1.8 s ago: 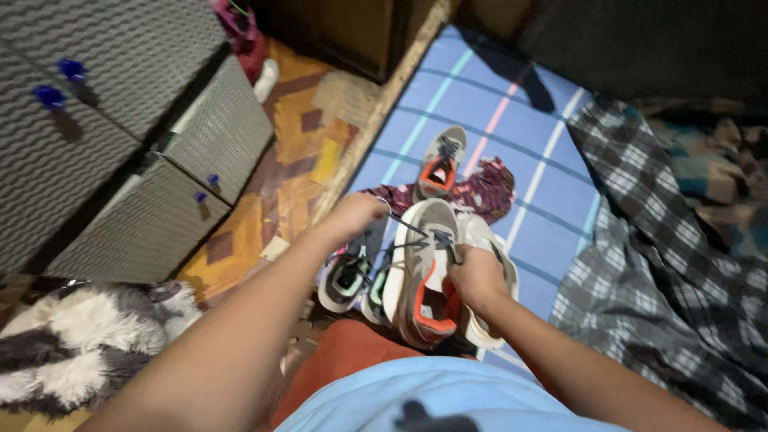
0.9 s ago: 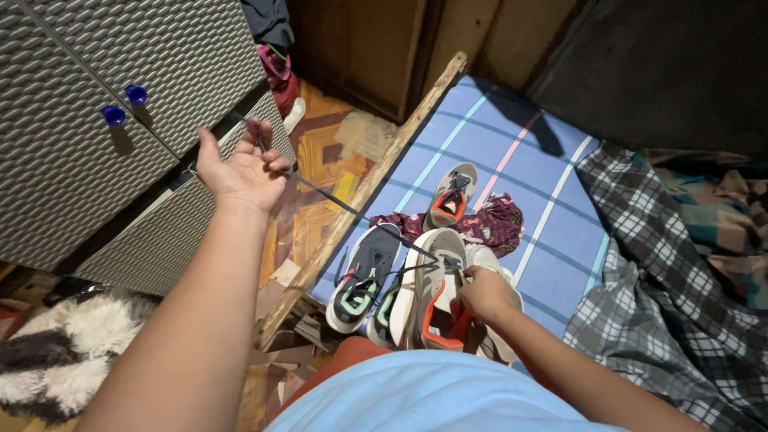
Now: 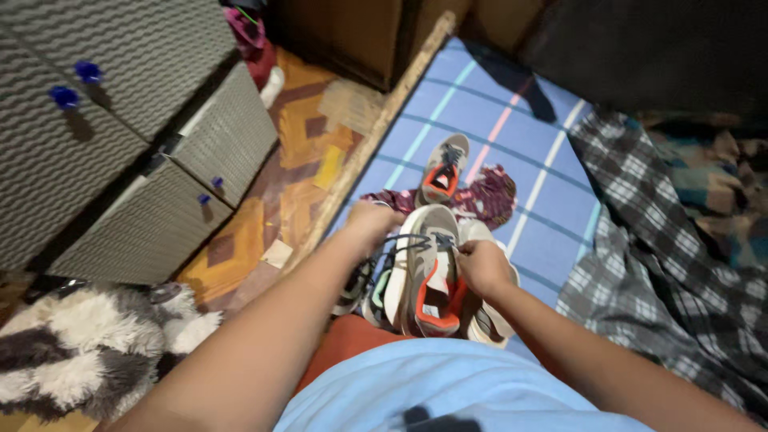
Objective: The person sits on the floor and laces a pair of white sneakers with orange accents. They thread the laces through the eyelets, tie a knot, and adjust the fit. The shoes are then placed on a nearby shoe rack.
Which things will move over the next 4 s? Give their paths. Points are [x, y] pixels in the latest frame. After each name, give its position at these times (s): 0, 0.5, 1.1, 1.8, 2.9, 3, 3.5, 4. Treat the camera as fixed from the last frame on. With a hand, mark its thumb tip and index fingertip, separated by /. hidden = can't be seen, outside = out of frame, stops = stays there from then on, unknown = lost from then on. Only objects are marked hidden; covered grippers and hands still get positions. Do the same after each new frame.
grey and white sneaker with orange lining: [432, 271] [441, 263] [439, 262] [448, 251] [451, 259] [452, 260] [448, 261] [458, 266]
dark shoelace: [418, 240] [457, 236] [457, 240] [473, 241] [464, 243] [461, 237] [470, 246] [531, 239]
left hand: [402, 220]/[393, 222] [451, 240]/[448, 242] [452, 250]/[450, 241] [441, 240]/[417, 209] [437, 246]/[433, 239] [439, 246]/[433, 239] [432, 243]/[431, 234] [453, 257]/[441, 242]
right hand: [460, 256]/[461, 252] [470, 252]/[469, 256] [466, 247]/[464, 251] [595, 231]/[584, 234] [512, 274]/[513, 274] [504, 263]/[504, 267] [513, 261]/[513, 274] [759, 190]/[747, 223]

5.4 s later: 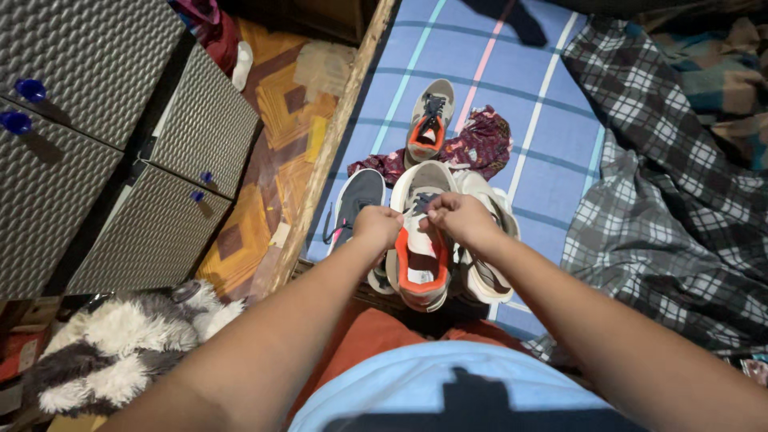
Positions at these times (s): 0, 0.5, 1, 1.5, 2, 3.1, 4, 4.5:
dark shoelace: [424, 206] [422, 207] [425, 204] [414, 203] [385, 218] [425, 209] [391, 203] [349, 208]
left hand: [403, 218]/[405, 222] [405, 221]/[407, 218] [411, 213]/[412, 226] [353, 178]/[355, 181] [192, 201]/[190, 208] [400, 217]/[391, 205] [284, 149]/[282, 163] [97, 164]/[105, 182]
right hand: [430, 211]/[428, 215] [424, 214]/[423, 218] [419, 218]/[427, 224] [448, 234]/[463, 216] [454, 239]/[461, 224] [448, 235]/[456, 216] [452, 234]/[452, 231] [445, 235]/[449, 232]

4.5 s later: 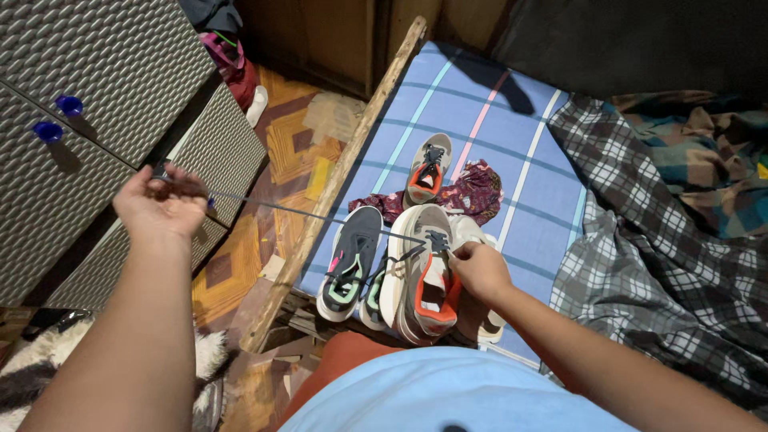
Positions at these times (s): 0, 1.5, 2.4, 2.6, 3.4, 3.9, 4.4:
grey and white sneaker with orange lining: [425, 272] [434, 265] [435, 260] [438, 263] [433, 266] stops
dark shoelace: [366, 229] [452, 238] [462, 246] [480, 255] [446, 244] stops
left hand: [145, 168]/[150, 185] [449, 245]/[438, 220] [425, 259]/[412, 229] [425, 263]/[411, 234] [419, 270]/[423, 240] [420, 270]/[428, 243] [422, 272]/[431, 241]
right hand: [454, 261]/[457, 259] [465, 255]/[461, 256] [562, 242]/[550, 243] [634, 248]/[642, 257] [480, 261]/[480, 243] [464, 259]/[475, 262] [468, 263]/[467, 258]

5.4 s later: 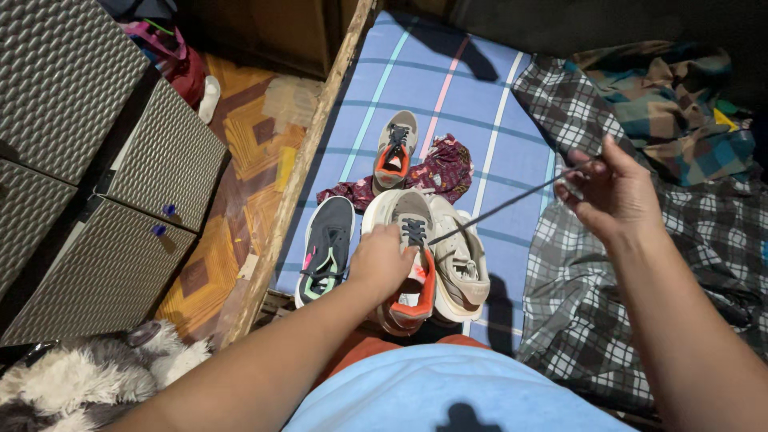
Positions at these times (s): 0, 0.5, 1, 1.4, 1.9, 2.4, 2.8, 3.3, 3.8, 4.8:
dark shoelace: [462, 226] [455, 237] [411, 232] [406, 230] [407, 231] [412, 229] [398, 237] [367, 246] [401, 234] [378, 229]
left hand: [413, 253]/[397, 241] [415, 262]/[395, 235] [391, 250]/[388, 251] [388, 252]/[390, 253] [393, 252]/[389, 252] [401, 248]/[394, 249] [363, 222]/[360, 223] [184, 250]/[206, 252] [375, 228]/[373, 231] [243, 156]/[244, 170]
right hand: [614, 133]/[606, 173] [634, 183]/[622, 175] [438, 237]/[437, 237] [406, 245]/[413, 249] [406, 249]/[414, 255] [405, 249]/[407, 256] [416, 261]/[434, 244] [426, 262]/[430, 249] [417, 260]/[427, 249] [436, 247]/[433, 253]

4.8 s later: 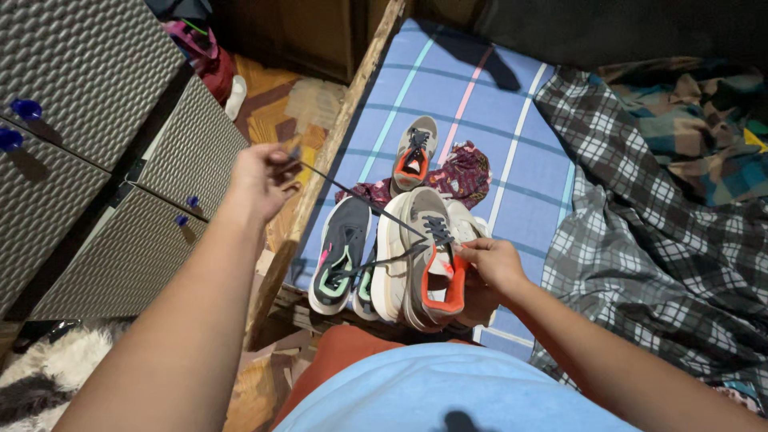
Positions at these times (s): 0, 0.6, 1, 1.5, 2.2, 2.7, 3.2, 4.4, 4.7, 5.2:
dark shoelace: [402, 224] [413, 243] [432, 221] [432, 219] [457, 242] [442, 236] [442, 233] [466, 243] [479, 235] [431, 230]
left hand: [275, 144]/[275, 158] [353, 182]/[358, 191] [445, 249]/[439, 248] [444, 257]/[440, 249] [434, 261]/[410, 219] [428, 260]/[413, 231] [433, 238]/[433, 231] [435, 268]/[423, 242] [423, 261]/[417, 248] [417, 253]/[409, 252]
right hand: [457, 246]/[454, 251] [458, 251]/[455, 253] [459, 246]/[454, 249] [458, 244]/[452, 249] [528, 226]/[514, 228] [504, 248]/[505, 243] [463, 249]/[463, 249] [554, 199]/[545, 193] [652, 196]/[647, 185] [452, 242]/[455, 245]

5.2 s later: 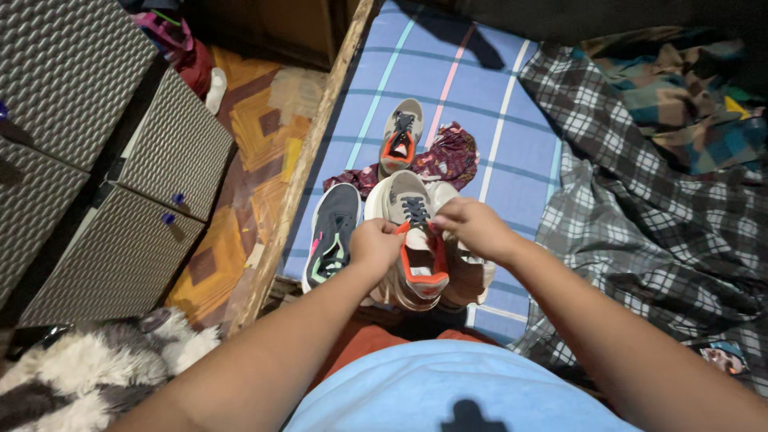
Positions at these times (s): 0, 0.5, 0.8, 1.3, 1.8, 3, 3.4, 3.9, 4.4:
dark shoelace: [416, 211] [410, 209] [410, 207] [400, 222] [400, 225] [416, 218] [416, 217] [403, 222] [392, 219]
left hand: [404, 235]/[396, 234] [401, 237]/[395, 234] [398, 225]/[394, 231] [332, 217]/[339, 217] [313, 241]/[315, 255] [399, 234]/[399, 245] [393, 222]/[381, 210] [336, 180]/[341, 190] [243, 139]/[243, 156]
right hand: [437, 222]/[440, 225] [409, 241]/[413, 234] [412, 240]/[416, 233] [438, 243]/[452, 238] [436, 244]/[443, 235] [435, 240]/[442, 237] [433, 241]/[442, 237] [441, 238]/[450, 241] [433, 233]/[441, 239]

